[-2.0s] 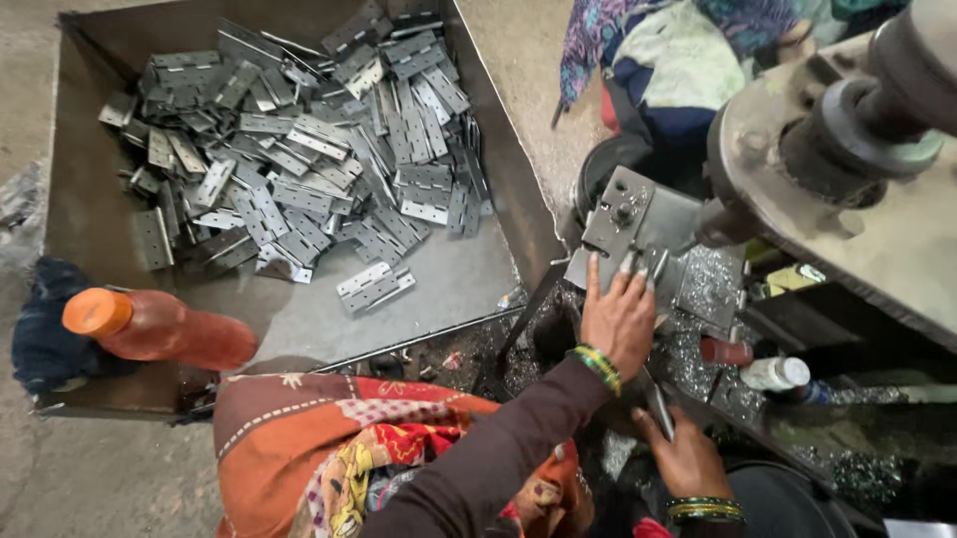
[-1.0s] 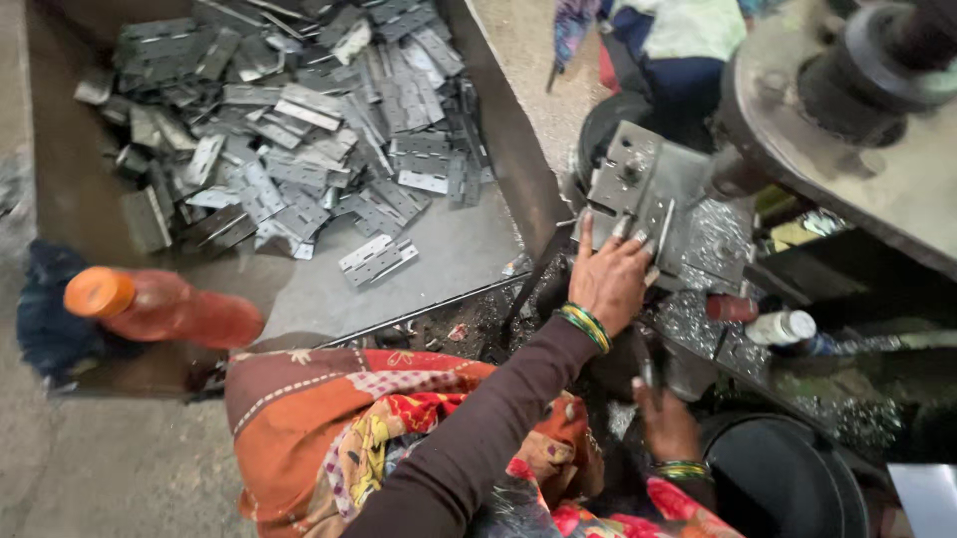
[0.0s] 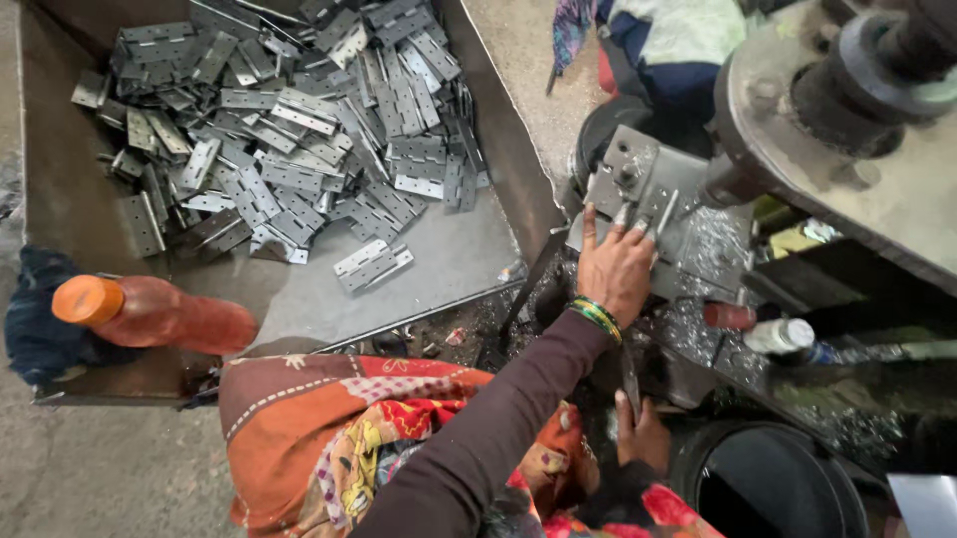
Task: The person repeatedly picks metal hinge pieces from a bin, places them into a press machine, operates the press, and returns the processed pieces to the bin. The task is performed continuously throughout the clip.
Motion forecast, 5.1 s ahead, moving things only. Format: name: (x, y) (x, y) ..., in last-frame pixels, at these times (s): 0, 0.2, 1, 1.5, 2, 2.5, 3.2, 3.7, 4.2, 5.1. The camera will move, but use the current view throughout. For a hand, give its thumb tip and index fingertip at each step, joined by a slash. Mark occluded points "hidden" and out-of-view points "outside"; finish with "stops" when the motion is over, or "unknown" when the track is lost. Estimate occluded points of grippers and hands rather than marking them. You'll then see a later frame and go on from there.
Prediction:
metal press lever handle: (631, 386) (657, 375) (659, 382) (655, 381) (662, 360) (658, 366) (651, 376) (648, 374) (640, 379) (656, 370)
steel hinge: (652, 218) (655, 212) (670, 189) (672, 187) (558, 283) hidden hidden hidden hidden hidden
steel hinge: (362, 262) (362, 262) (362, 262) (362, 262) (362, 262) (369, 259) (572, 281) (641, 271) (648, 234) (646, 237)
left hand: (647, 257)/(647, 248) (639, 255)/(648, 247) (655, 223)/(662, 210) (650, 251)/(652, 233) (542, 316)/(555, 291) (369, 281)/(364, 267) (541, 306)/(549, 294) (635, 315)/(620, 268) (652, 273)/(643, 239) (640, 276)/(640, 246)
right hand: (620, 397)/(641, 402) (641, 388)/(656, 405) (645, 388)/(660, 400) (638, 392)/(651, 403) (642, 345)/(659, 348) unknown

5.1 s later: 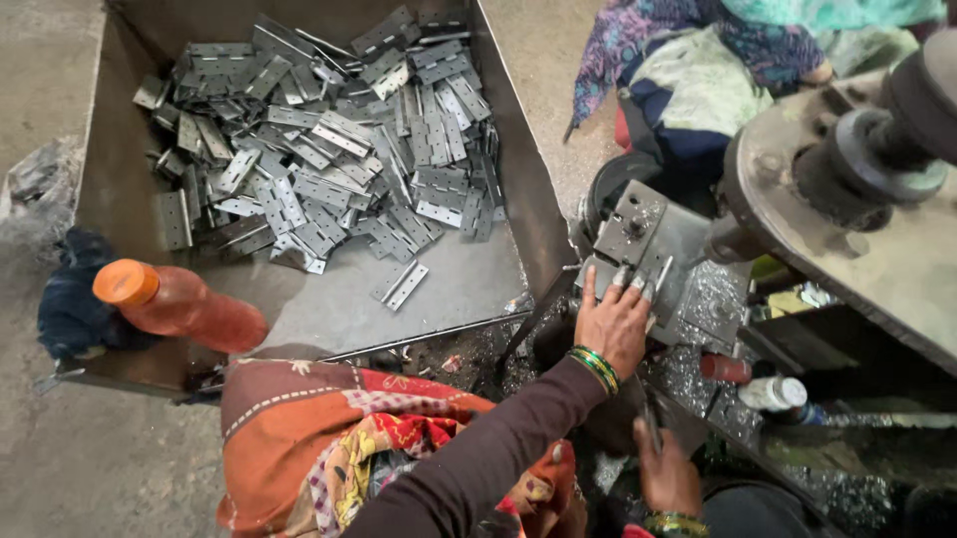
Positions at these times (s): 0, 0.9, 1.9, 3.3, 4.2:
metal press lever handle: (650, 418) (633, 424) (644, 426) (625, 424) (638, 416)
steel hinge: (652, 284) (659, 262) (669, 250) (677, 236) (668, 290)
left hand: (643, 321)/(645, 293) (648, 300)/(653, 282) (652, 289)/(658, 269) (663, 273)/(671, 244) (657, 308)/(658, 282)
right hand: (638, 430)/(651, 448) (621, 432)/(640, 443) (631, 435)/(648, 445) (615, 435)/(618, 447) (627, 426)/(637, 440)

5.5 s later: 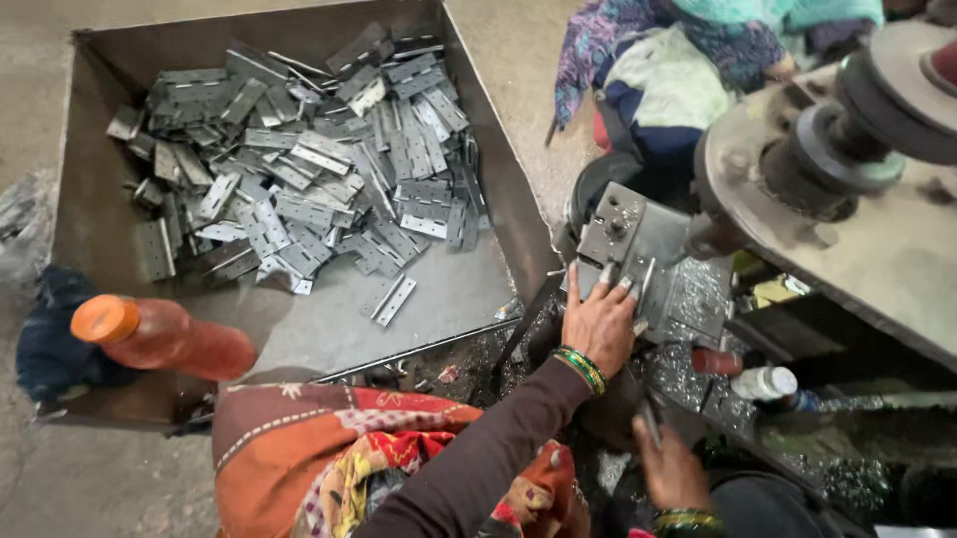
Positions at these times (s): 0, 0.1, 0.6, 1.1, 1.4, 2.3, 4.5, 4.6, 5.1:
metal press lever handle: (649, 417) (649, 417) (638, 415) (635, 418) (624, 424) (651, 421) (651, 398) (653, 403) (646, 418)
steel hinge: (637, 287) (638, 285) (638, 277) (646, 269) (647, 269) (654, 245) hidden hidden hidden
steel hinge: (390, 299) (390, 299) (390, 299) (390, 299) (390, 299) (390, 299) (382, 305) (383, 306) (499, 300)
left hand: (635, 327)/(634, 296) (637, 326)/(632, 303) (623, 314)/(633, 289) (638, 306)/(640, 287) (633, 304)/(637, 286) (632, 277)/(642, 270) (377, 317)/(370, 310) (378, 317)/(372, 312) (482, 316)/(476, 299)
right hand: (640, 430)/(656, 438) (643, 431)/(660, 438) (629, 430)/(642, 441) (630, 430)/(642, 445) (618, 439)/(635, 437) (638, 430)/(657, 441) (621, 400)/(636, 408) (620, 400)/(635, 408) (632, 426)/(649, 429)

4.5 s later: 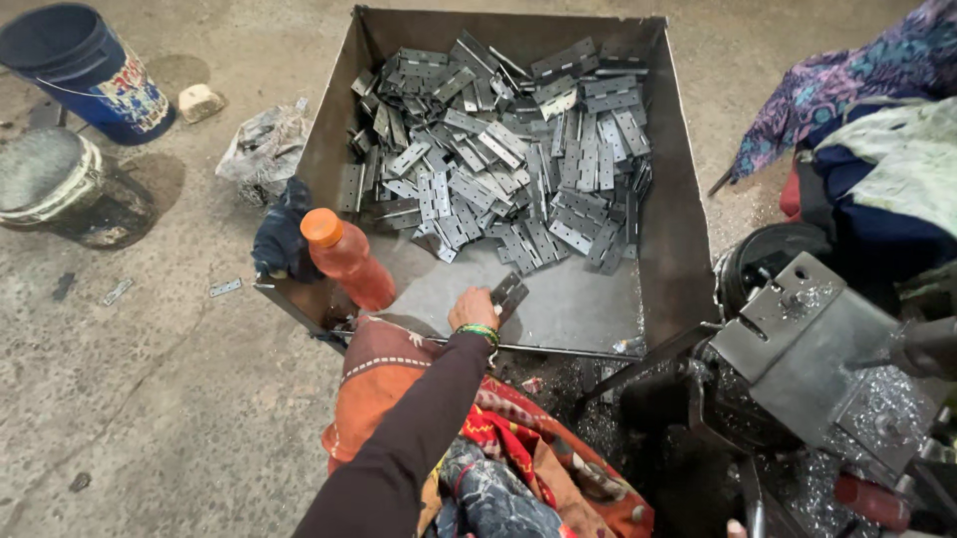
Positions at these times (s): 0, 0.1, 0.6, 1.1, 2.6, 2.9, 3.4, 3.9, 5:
metal press lever handle: (754, 505) (755, 512) (742, 523) (735, 526) (748, 528) (729, 525) (721, 524) (719, 522) (752, 525)
steel hinge: (507, 296) (507, 297) (636, 329) (781, 383) (811, 360) (817, 353) (817, 359) (829, 345) (805, 384)
left hand: (494, 305)/(490, 298) (495, 306)/(490, 299) (602, 341)/(602, 322) (748, 432)/(775, 385) (772, 396)/(789, 376) (785, 388)/(796, 375) (789, 389)/(793, 380) (795, 375)/(813, 360) (790, 431)/(798, 372)
right hand: (716, 491)/(730, 508) (715, 491)/(729, 508) (722, 524)/(741, 537) (710, 526)/(728, 536) (728, 533)/outside (714, 527)/outside (705, 523)/outside (706, 526)/outside (737, 520)/outside

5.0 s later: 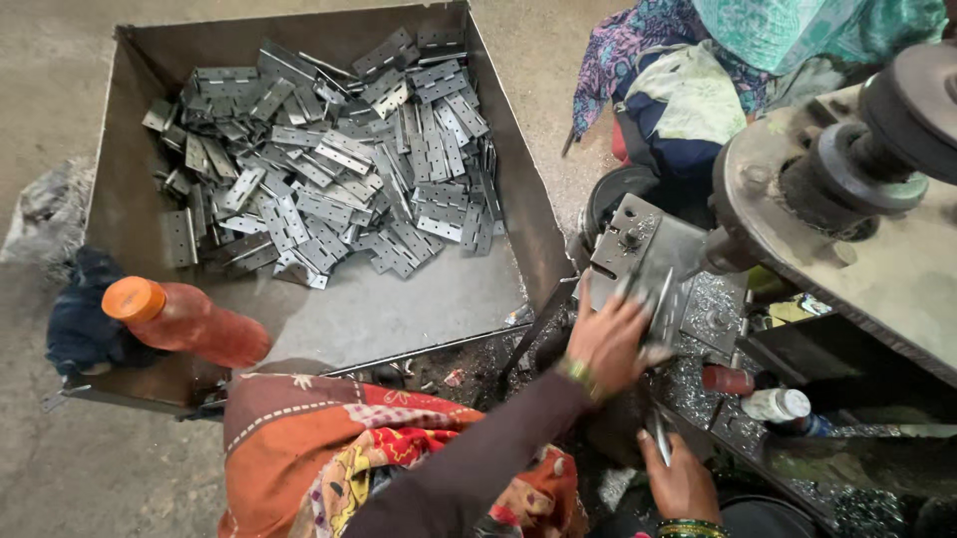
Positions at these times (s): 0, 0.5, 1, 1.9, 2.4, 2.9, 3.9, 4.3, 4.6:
steel hinge: (655, 306) (666, 313) (650, 307) (659, 279) (662, 282) (663, 271) (666, 258) (667, 264) (670, 254)
left hand: (660, 346)/(653, 295) (652, 328)/(655, 303) (651, 346)/(646, 310) (656, 318)/(652, 299) (654, 321)/(657, 296) (642, 311)/(651, 290) (647, 288)/(655, 277) (641, 303)/(651, 294) (653, 297)/(655, 296)
right hand: (645, 433)/(659, 443) (631, 434)/(646, 441) (638, 435)/(659, 440) (642, 443)/(645, 449) (653, 442)/(658, 458) (645, 441)/(648, 461) (643, 442)/(646, 464) (652, 433)/(667, 443) (644, 441)/(662, 460)

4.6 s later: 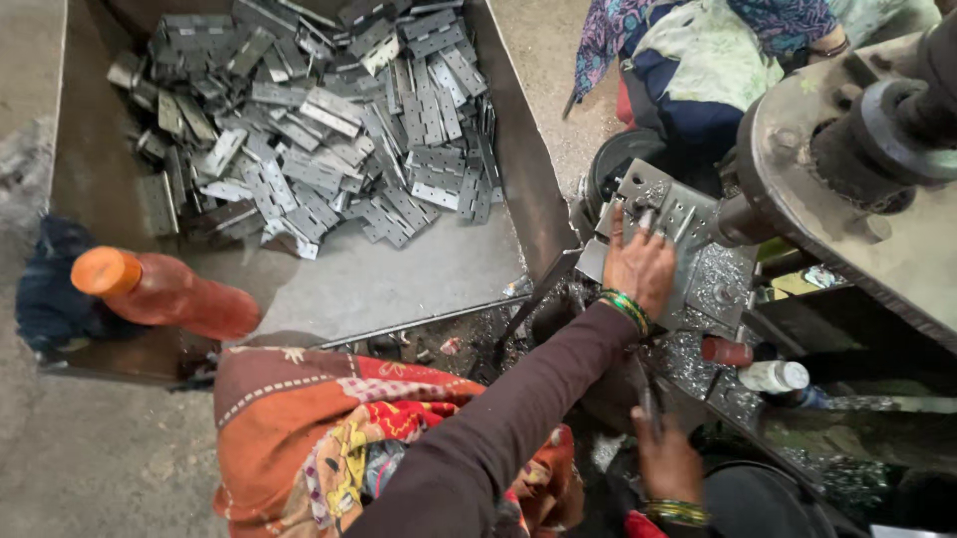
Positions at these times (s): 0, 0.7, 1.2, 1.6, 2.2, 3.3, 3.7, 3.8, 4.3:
metal press lever handle: (650, 405) (623, 413) (651, 398) (649, 400) (645, 419) (639, 406) stops
steel hinge: (474, 194) (474, 194) (474, 194) (474, 194) (466, 196) (660, 284) (657, 271) stops
left hand: (656, 270)/(658, 267) (660, 264)/(666, 243) (679, 285)/(676, 240) (475, 253)/(457, 227) (471, 219)/(445, 209) (650, 322)/(648, 288) (655, 314)/(649, 280) (652, 315)/(651, 281) (643, 311)/(647, 285)
right hand: (641, 412)/(657, 430) (613, 419)/(621, 436) (622, 384)/(635, 400) (613, 383)/(625, 397) (610, 387)/(622, 397) (624, 415)/(652, 421) (618, 425)/(630, 423) (621, 422)/(629, 423) (623, 416)/(633, 429)

